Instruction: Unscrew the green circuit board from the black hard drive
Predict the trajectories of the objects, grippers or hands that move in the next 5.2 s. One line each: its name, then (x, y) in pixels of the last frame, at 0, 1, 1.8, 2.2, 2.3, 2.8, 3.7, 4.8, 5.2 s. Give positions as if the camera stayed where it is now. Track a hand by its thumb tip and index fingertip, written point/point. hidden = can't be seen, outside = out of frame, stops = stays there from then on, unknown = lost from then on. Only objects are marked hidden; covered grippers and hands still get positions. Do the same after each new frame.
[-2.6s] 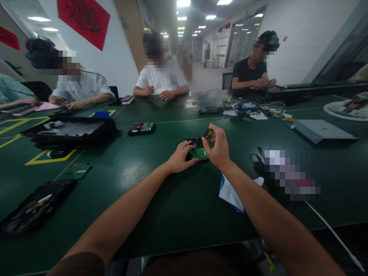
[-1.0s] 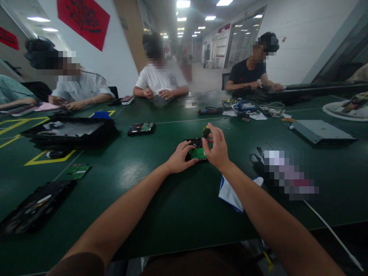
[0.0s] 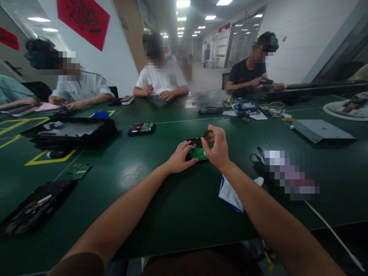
yellow and black screwdriver: (207, 134) (206, 133) (215, 133) (227, 144) (227, 146) (228, 148) hidden (217, 151) (217, 151)
right hand: (204, 139)/(209, 124) (204, 139)/(209, 124) (210, 135)/(217, 122) (225, 131)/(224, 132) (224, 133)/(222, 134) (228, 131)/(220, 140) (216, 143)/(214, 143) (205, 145)/(205, 146) (205, 145)/(205, 146)

